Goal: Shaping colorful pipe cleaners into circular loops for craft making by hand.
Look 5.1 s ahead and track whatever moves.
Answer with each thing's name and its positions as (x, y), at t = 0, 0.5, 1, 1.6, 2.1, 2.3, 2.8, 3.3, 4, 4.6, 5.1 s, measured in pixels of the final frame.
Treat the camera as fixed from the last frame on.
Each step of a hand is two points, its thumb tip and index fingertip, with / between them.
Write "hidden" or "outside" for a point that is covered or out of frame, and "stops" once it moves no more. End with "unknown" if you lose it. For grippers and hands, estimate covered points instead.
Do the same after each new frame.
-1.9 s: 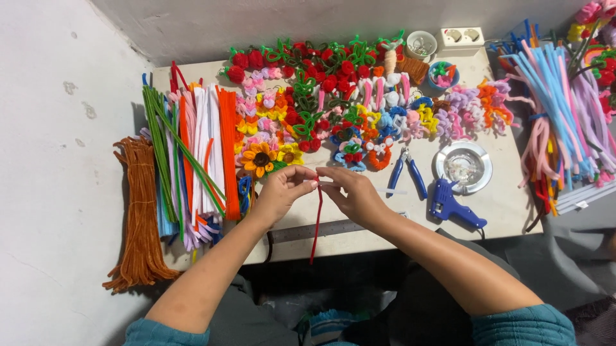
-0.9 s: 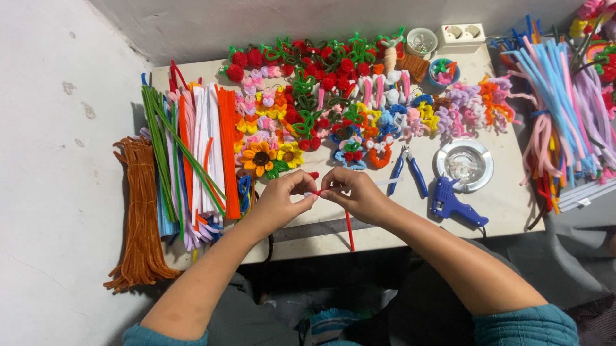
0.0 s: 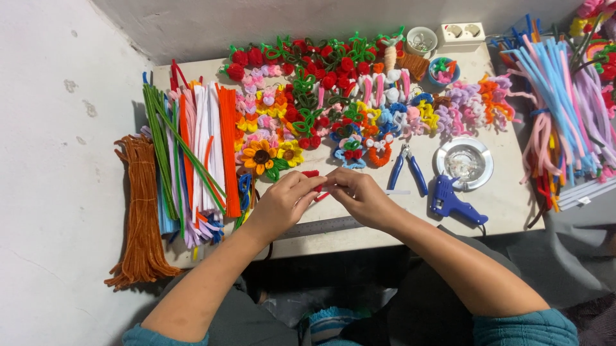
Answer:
red pipe cleaner: (321, 196) (315, 179) (303, 202) (324, 231) (342, 224) (334, 228) (364, 164) (327, 143) (323, 178) (358, 178) (329, 164)
thin white plastic stick: (360, 190) (367, 177) (328, 117) (336, 146) (346, 161) (343, 162) (359, 181) (360, 184) (372, 128) (357, 193) (363, 163)
left hand: (318, 192)/(322, 184) (313, 186)/(316, 177) (288, 150)/(286, 142) (303, 168)/(300, 165) (312, 179)/(310, 174) (309, 179)/(309, 174) (324, 197)/(322, 188) (330, 194)/(335, 188) (305, 167)/(311, 163) (325, 196)/(334, 187) (305, 170)/(312, 165)
right hand: (327, 187)/(317, 186) (335, 186)/(327, 183) (321, 210)/(319, 209) (319, 197)/(308, 190) (323, 196)/(316, 197) (319, 199)/(317, 199) (324, 182)/(322, 178) (327, 181)/(330, 176) (318, 187)/(316, 177) (337, 177)/(338, 176) (331, 190)/(326, 189)

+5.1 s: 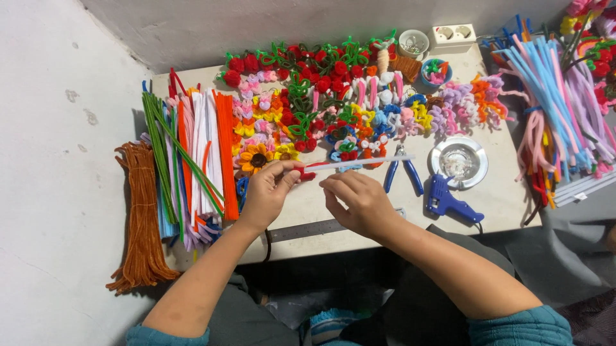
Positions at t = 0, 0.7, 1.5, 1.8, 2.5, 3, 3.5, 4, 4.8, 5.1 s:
red pipe cleaner: (322, 164) (350, 174) (316, 166) (311, 162) (305, 135) (339, 157) (343, 161) (336, 151) (346, 154) (346, 152)
thin white plastic stick: (356, 162) (345, 189) (367, 177) (368, 179) (373, 178) (367, 181) stops
left hand: (300, 170)/(307, 165) (311, 188)/(319, 184) (314, 186)/(319, 171) (312, 191)/(309, 173) (306, 185)/(311, 183) (308, 193)/(310, 188) (305, 194)/(306, 192) (312, 191)/(313, 190) (309, 195)/(310, 194) (315, 202)/(312, 193)
right hand: (325, 189)/(320, 188) (329, 173)/(330, 175) (319, 186)/(316, 182) (318, 186)/(315, 183) (323, 187)/(312, 185) (321, 193)/(315, 186) (319, 195)/(314, 189) (314, 197)/(311, 189) (319, 202)/(312, 193) (320, 201)/(313, 192)

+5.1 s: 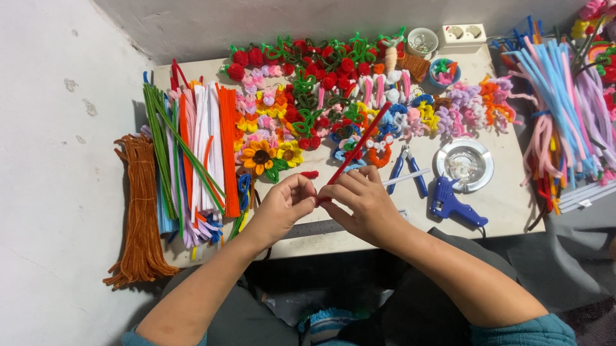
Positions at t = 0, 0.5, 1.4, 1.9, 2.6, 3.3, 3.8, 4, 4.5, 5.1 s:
red pipe cleaner: (352, 154) (357, 161) (309, 203) (310, 200) (315, 212) (327, 225) (329, 227) (328, 208) (325, 207) (315, 210)
thin white plastic stick: (373, 185) (374, 188) (364, 192) (364, 189) (366, 198) (360, 196) (354, 195) (355, 191) (345, 198) (360, 208)
left hand: (319, 203)/(317, 194) (323, 209)/(318, 198) (306, 209)/(308, 206) (301, 198)/(310, 209) (318, 220)/(318, 209) (312, 217)/(312, 217) (311, 214)/(311, 212) (310, 217)/(309, 213) (315, 223)/(312, 216) (311, 217)/(311, 210)
right hand: (324, 202)/(318, 194) (325, 203)/(318, 190) (314, 205)/(310, 196) (317, 203)/(313, 199) (324, 212)/(322, 211) (325, 216)/(314, 210) (327, 222)/(316, 208) (323, 218)/(321, 210) (325, 201)/(331, 200) (321, 212)/(317, 211)

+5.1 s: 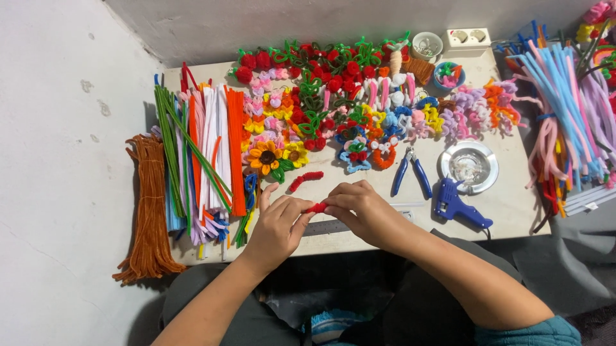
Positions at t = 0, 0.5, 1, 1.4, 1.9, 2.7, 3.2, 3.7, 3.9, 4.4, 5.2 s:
thin white plastic stick: (364, 206) (373, 212) (373, 224) (367, 218) (363, 194) (356, 196) (356, 201) (357, 206) (357, 207) (350, 204) (361, 201)
left hand: (315, 214)/(315, 207) (316, 213)/(310, 194) (314, 204)/(316, 210) (314, 204)/(316, 214) (305, 195)/(306, 205) (317, 209)/(313, 205) (322, 215)/(319, 212) (318, 216)/(316, 213) (320, 213)/(316, 211) (311, 205)/(306, 200) (307, 206)/(302, 202)
right hand: (325, 209)/(321, 208) (331, 217)/(329, 212) (340, 219)/(331, 213) (325, 218)/(327, 212) (325, 203)/(320, 199) (330, 199)/(325, 196) (331, 199)/(328, 197) (330, 203)/(325, 206) (332, 204)/(325, 207) (326, 214)/(321, 200) (326, 198)/(317, 190)

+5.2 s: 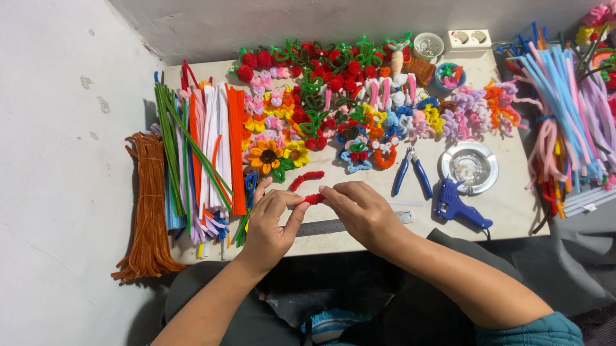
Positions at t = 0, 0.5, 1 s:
red pipe cleaner: (314, 199) (323, 211) (323, 201)
thin white plastic stick: (364, 201) (359, 213) (369, 197)
left hand: (309, 206)/(304, 201) (318, 216)/(314, 214) (311, 203)/(315, 199)
right hand: (329, 198)/(320, 190) (333, 212)/(330, 217) (338, 202)/(332, 198)

